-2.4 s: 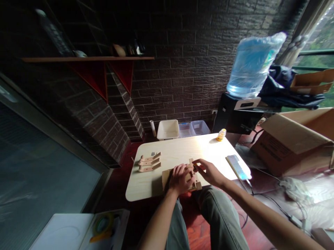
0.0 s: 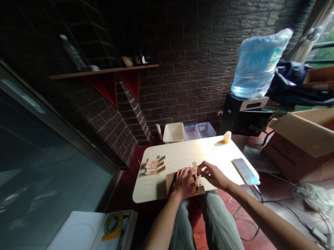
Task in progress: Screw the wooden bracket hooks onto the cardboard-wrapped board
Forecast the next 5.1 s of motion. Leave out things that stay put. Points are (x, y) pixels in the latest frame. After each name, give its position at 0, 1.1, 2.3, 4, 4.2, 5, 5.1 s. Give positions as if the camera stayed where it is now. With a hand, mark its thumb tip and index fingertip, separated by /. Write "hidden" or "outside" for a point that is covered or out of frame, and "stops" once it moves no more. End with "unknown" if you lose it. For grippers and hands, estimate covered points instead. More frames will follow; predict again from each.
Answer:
right hand: (200, 173)/(199, 171) (195, 172)/(196, 171) (197, 171)/(195, 166) stops

